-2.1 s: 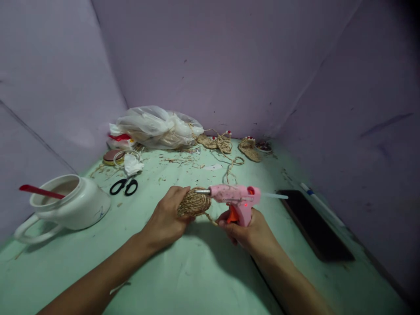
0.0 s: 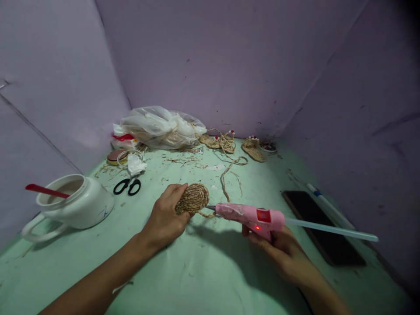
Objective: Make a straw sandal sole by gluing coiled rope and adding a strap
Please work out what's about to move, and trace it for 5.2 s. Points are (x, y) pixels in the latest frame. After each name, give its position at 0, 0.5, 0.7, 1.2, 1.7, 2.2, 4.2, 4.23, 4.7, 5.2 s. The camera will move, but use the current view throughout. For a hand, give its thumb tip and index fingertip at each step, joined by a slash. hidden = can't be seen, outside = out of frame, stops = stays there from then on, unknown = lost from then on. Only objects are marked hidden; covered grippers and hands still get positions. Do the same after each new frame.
pink hot glue gun: (256, 218) (258, 216) (260, 216) (263, 213) (264, 212) (263, 213) (262, 169) (261, 170) (259, 173) (259, 173)
coiled straw sandal sole: (192, 199) (193, 199) (193, 200) (192, 200) (193, 202) (194, 204) (177, 217) (179, 217) (181, 219) (182, 219)
braided straw rope: (223, 182) (223, 182) (223, 182) (223, 182) (223, 182) (223, 182) (223, 182) (223, 182) (223, 182) (224, 197)
left hand: (186, 209)/(191, 186) (188, 209)/(193, 187) (186, 210)/(191, 186) (186, 211)/(190, 187) (184, 211)/(191, 188) (180, 213)/(191, 188) (168, 224)/(178, 204) (168, 225)/(178, 204) (175, 228)/(181, 208) (178, 226)/(184, 210)
right hand: (247, 233)/(247, 239) (248, 233)/(250, 240) (250, 232)/(251, 238) (251, 228)/(253, 232) (253, 228)/(253, 231) (251, 226)/(251, 230) (263, 172)/(271, 176) (262, 175)/(269, 176) (201, 216)/(202, 218) (198, 236)/(200, 240)

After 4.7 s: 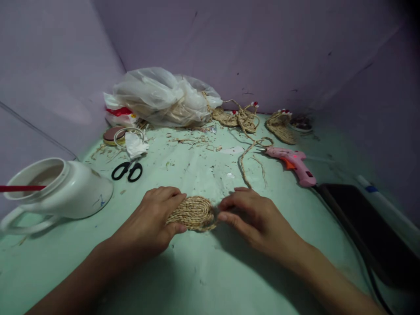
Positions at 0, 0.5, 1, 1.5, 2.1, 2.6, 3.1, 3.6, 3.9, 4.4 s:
coiled straw sandal sole: (189, 213) (190, 212) (190, 212) (190, 213) (192, 213) (194, 213) (194, 217) (195, 223) stops
braided straw rope: (244, 175) (256, 194) (263, 192) (262, 189) (261, 187) (257, 185) (253, 183) (254, 183) (244, 173) (240, 183)
left hand: (182, 222)/(189, 199) (185, 221)/(192, 201) (185, 221)/(193, 203) (184, 222)/(191, 204) (203, 229)/(202, 201) (200, 228)/(202, 200) (199, 233)/(206, 205) (199, 242)/(208, 215) stops
right hand: (216, 217)/(216, 217) (211, 238)/(213, 240) (219, 223)/(216, 225) (220, 217)/(219, 220) (227, 216)/(222, 190) (227, 210)/(224, 201) (225, 214)/(221, 208) (224, 220)/(223, 220) (219, 217)/(222, 212) (224, 221)/(212, 221)

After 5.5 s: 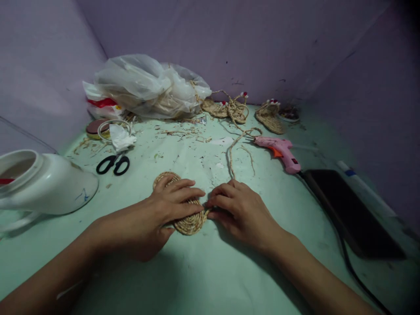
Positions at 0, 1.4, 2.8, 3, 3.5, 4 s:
coiled straw sandal sole: (183, 212) (182, 211) (179, 215) (176, 212) (187, 207) (192, 203)
braided straw rope: (230, 168) (229, 174) (210, 185) (214, 181) (207, 169) (207, 169)
left hand: (174, 221)/(207, 214) (193, 216)/(199, 210) (174, 218)/(196, 216) (175, 222)/(195, 215) (165, 218)/(189, 204) (189, 217)/(195, 207)
right hand: (209, 212)/(205, 209) (214, 196)/(209, 198) (180, 242)/(189, 234) (176, 228)/(188, 225) (200, 223)/(209, 229) (201, 221)/(198, 220)

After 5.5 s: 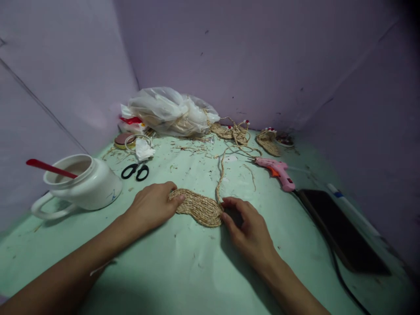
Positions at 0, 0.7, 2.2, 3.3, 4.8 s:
pink hot glue gun: (276, 168) (276, 168) (276, 168) (275, 167) (256, 202)
coiled straw sandal sole: (196, 207) (197, 201) (211, 210) (199, 208) (193, 189)
braided straw rope: (220, 178) (220, 178) (243, 181) (219, 174) (219, 174)
left hand: (184, 195)/(177, 194) (191, 194)/(192, 180) (208, 220)/(207, 210) (194, 210)/(188, 213) (195, 196)/(189, 195)
right hand: (225, 213)/(222, 203) (218, 221)/(219, 209) (220, 209)/(223, 198) (284, 166)/(291, 176) (263, 219)/(246, 222)

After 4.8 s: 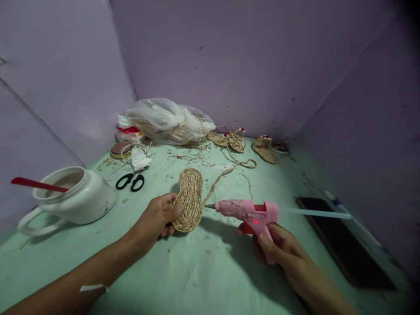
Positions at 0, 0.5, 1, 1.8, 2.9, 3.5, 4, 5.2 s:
pink hot glue gun: (253, 214) (254, 217) (257, 213) (264, 215) (268, 216) (269, 217) (270, 219) hidden
coiled straw sandal sole: (188, 200) (188, 197) (185, 190) (182, 188) (187, 194) (189, 195) (188, 194) (194, 201)
left hand: (191, 207)/(185, 206) (190, 207)/(184, 201) (184, 201)/(180, 197) (184, 202)/(178, 196) (188, 207)/(184, 201) (191, 207)/(186, 202) (190, 205)/(187, 198) (194, 212)/(190, 205)
right hand: (259, 232)/(243, 234) (254, 236)/(239, 242) (254, 234)/(243, 242) (256, 237)/(242, 245) (259, 237)/(245, 246) (257, 237)/(241, 242) (259, 238)/(243, 242) unknown

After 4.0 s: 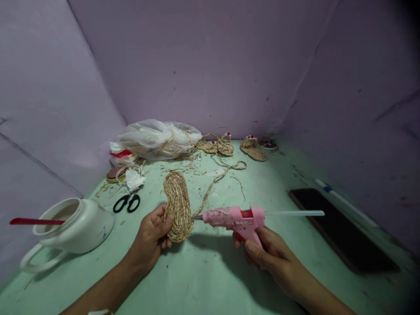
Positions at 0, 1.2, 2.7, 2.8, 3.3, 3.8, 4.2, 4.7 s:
pink hot glue gun: (240, 219) hidden (246, 217) (249, 215) (250, 215) (253, 214) (254, 213) (272, 176)
coiled straw sandal sole: (178, 207) (184, 213) (184, 213) (185, 215) (186, 216) (187, 218) (188, 218) (183, 221)
left hand: (179, 217)/(179, 211) (183, 223)/(182, 217) (183, 223)/(184, 217) (184, 225)/(185, 217) (184, 226)/(186, 219) (185, 228)/(188, 222) (185, 229)/(188, 224) (185, 226)/(181, 229)

